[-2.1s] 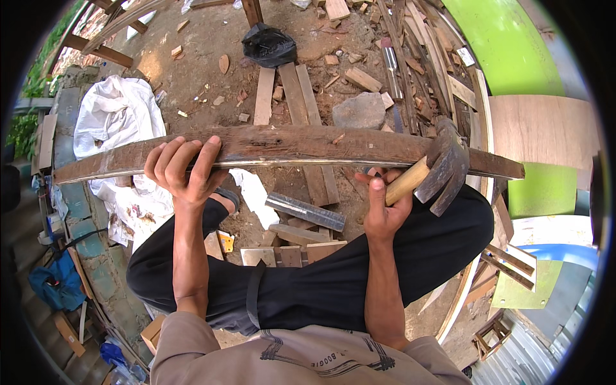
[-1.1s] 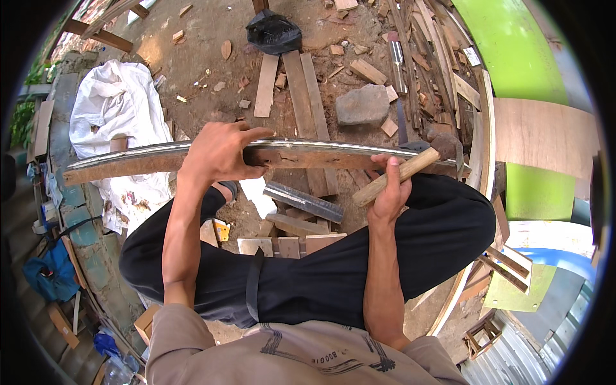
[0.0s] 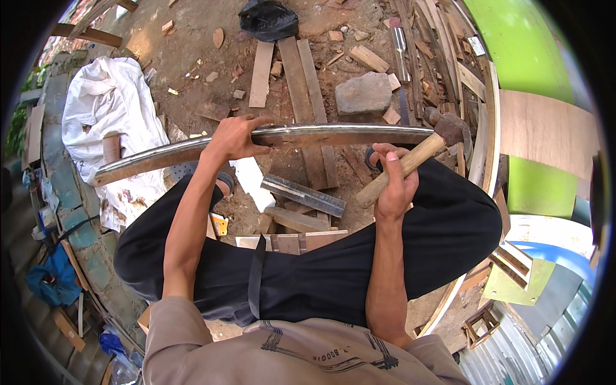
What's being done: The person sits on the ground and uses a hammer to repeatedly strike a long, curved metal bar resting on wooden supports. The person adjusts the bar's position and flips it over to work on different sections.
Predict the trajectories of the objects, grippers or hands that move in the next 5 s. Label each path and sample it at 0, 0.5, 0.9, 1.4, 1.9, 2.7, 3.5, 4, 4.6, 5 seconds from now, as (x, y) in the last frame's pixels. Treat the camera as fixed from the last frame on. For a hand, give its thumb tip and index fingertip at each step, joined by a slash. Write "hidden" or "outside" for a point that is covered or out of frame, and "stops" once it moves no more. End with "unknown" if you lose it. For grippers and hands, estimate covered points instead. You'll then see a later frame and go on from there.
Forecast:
long wooden bar with metal strip: (279, 136) (296, 133) (312, 149) (310, 113) (291, 128) (284, 130) (285, 131) stops
claw hammer with wooden handle: (418, 156) (418, 151) (442, 169) (425, 152) (398, 147) (351, 144) (340, 120) (342, 107) (353, 116) (328, 128)
left hand: (266, 152)/(270, 119) (266, 153)/(265, 124) (265, 174)/(263, 137) (270, 133)/(272, 99) (269, 135)/(269, 116) (283, 138)/(279, 120) stops
right hand: (392, 154)/(389, 153) (390, 152)/(388, 154) (407, 152)/(416, 160) (397, 148)/(399, 149) (385, 152)/(375, 162) (342, 160)/(347, 163) (327, 131)/(333, 139) (332, 121)/(338, 128) (342, 129)/(350, 137) (324, 136)/(331, 140)

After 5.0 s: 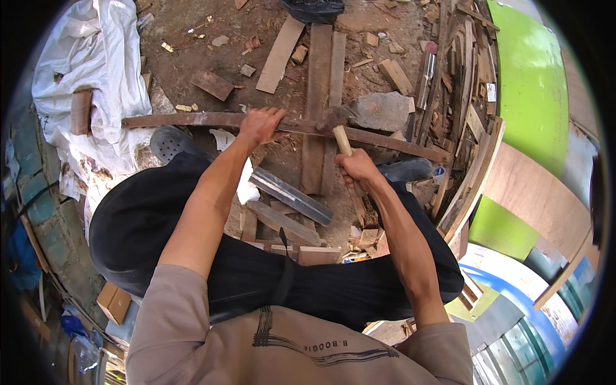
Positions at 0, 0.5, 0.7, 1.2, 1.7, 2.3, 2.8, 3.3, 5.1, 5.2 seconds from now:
claw hammer with wooden handle: (344, 143) (344, 145) (391, 119) (364, 125) (363, 137) (400, 122) (381, 133) (373, 127) (328, 157) (325, 154)
right hand: (338, 151)/(344, 156) (344, 153)/(348, 157) (372, 136)/(376, 143) (353, 141)/(357, 150) (352, 155)/(357, 160) (373, 137)/(376, 147) (357, 146)/(361, 155) (352, 141)/(355, 150) (330, 163)/(333, 166) (327, 163)/(331, 166)

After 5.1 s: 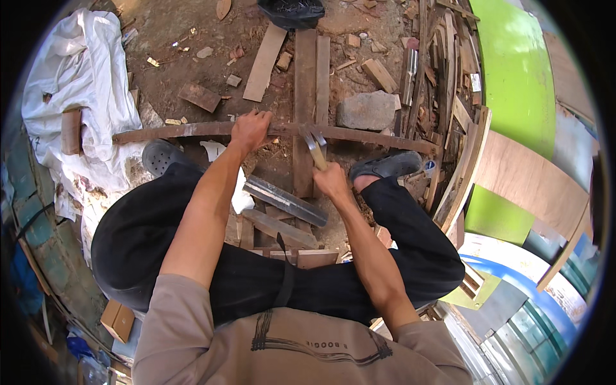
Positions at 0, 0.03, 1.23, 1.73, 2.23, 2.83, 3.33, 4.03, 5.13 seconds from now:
long wooden bar with metal strip: (280, 128) (279, 129) (278, 111) (278, 100) (280, 102) (275, 112) (270, 113) (272, 117) (278, 114)
claw hammer with wooden handle: (318, 156) (315, 154) (359, 195) (345, 194) (326, 194) (315, 179) (306, 186) (313, 183) (324, 192)
left hand: (274, 137)/(267, 119) (273, 136)/(266, 118) (274, 126)/(276, 101) (270, 117)/(269, 99) (301, 109)/(275, 99) (288, 126)/(280, 91) (256, 125)/(245, 103) (264, 130)/(263, 112) (277, 126)/(270, 121)
right hand: (320, 162)/(324, 165) (318, 162)/(321, 165) (345, 208)/(351, 217) (333, 208)/(341, 217) (318, 210)/(326, 220) (307, 198)/(316, 200) (301, 206)/(312, 208) (307, 202)/(316, 205) (319, 208)/(329, 210)

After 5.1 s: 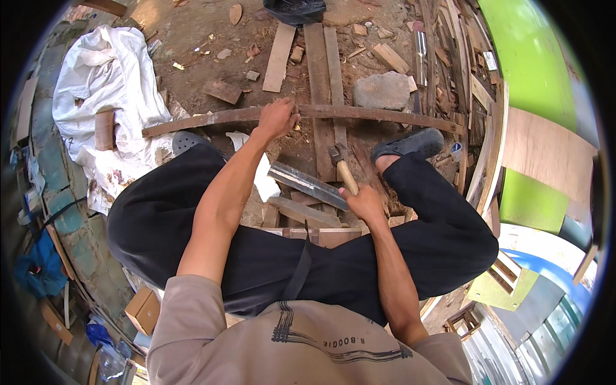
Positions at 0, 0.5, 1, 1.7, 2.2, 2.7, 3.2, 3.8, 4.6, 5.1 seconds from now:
claw hammer with wooden handle: (346, 175) (351, 176) (347, 168) (333, 137) (329, 115) (336, 125) (346, 155) (340, 161) stops
left hand: (298, 116)/(291, 111) (303, 121)/(294, 123) (302, 118)/(300, 124) (262, 120)/(250, 114) (273, 131)/(253, 99) (275, 135)/(254, 99) (295, 115)/(295, 112) (305, 118)/(302, 120) (283, 92)/(282, 90) (303, 114)/(303, 102)
right hand: (341, 190)/(353, 195) (346, 192)/(359, 198) (341, 182)/(352, 189) (327, 149)/(332, 151) (330, 129)/(337, 129) (342, 142)/(348, 140) (351, 172)/(360, 171) (337, 176)/(349, 180) stops

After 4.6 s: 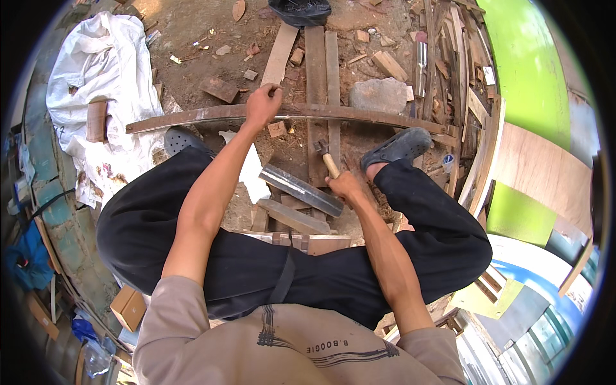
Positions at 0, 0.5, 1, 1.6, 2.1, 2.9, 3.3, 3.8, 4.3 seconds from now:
claw hammer with wooden handle: (330, 165) (332, 165) (331, 165) (334, 164) (335, 145) (353, 90) (330, 121) (327, 145) (342, 190)
left hand: (283, 94)/(282, 92) (301, 118)/(302, 107) (300, 111)/(299, 105) (300, 99)/(298, 96) (288, 96)/(274, 99) (281, 93)/(276, 100) (279, 93)/(275, 101) (282, 93)/(276, 99) (303, 108)/(303, 99)
right hand: (326, 176)/(338, 189) (327, 179)/(340, 191) (327, 178)/(340, 191) (328, 178)/(339, 192) (326, 154)/(338, 169) (330, 109)/(338, 118) (319, 138)/(327, 145) (318, 163)/(325, 168) (330, 205)/(339, 224)

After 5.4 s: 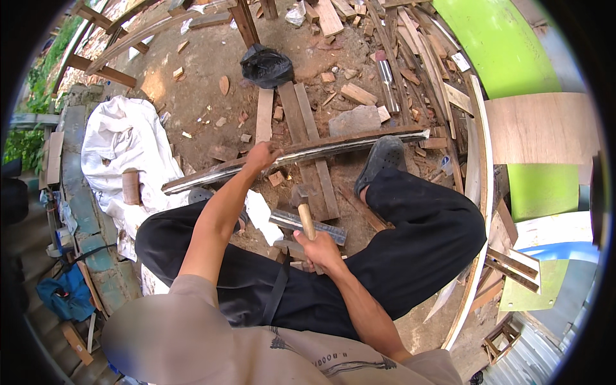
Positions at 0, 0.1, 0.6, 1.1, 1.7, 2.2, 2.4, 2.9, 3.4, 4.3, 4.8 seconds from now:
long wooden bar with metal strip: (294, 153) (295, 153) (290, 152) (283, 155) (263, 160) (261, 163) (245, 155) (167, 121) (141, 44) (251, 165) (240, 179)
claw hammer with wooden handle: (306, 219) (306, 220) (299, 222) (308, 221) (310, 222) (320, 218) (322, 212) (314, 198) (314, 194) (325, 219) (319, 217)
left hand: (277, 147)/(273, 149) (280, 154)/(275, 153) (288, 148)/(282, 150) (332, 106)/(324, 101) (242, 163)/(239, 174) (237, 161)/(244, 169) (225, 153)/(236, 156) (112, 113)/(141, 100) unknown
right hand: (297, 232)/(307, 253) (297, 233)/(307, 253) (291, 234)/(302, 251) (301, 231)/(311, 249) (303, 235)/(314, 248) (313, 229)/(326, 242) (314, 222)/(324, 237) (300, 212)/(310, 226) (301, 207)/(309, 221) (317, 229)/(326, 241) (313, 229)/(322, 241)

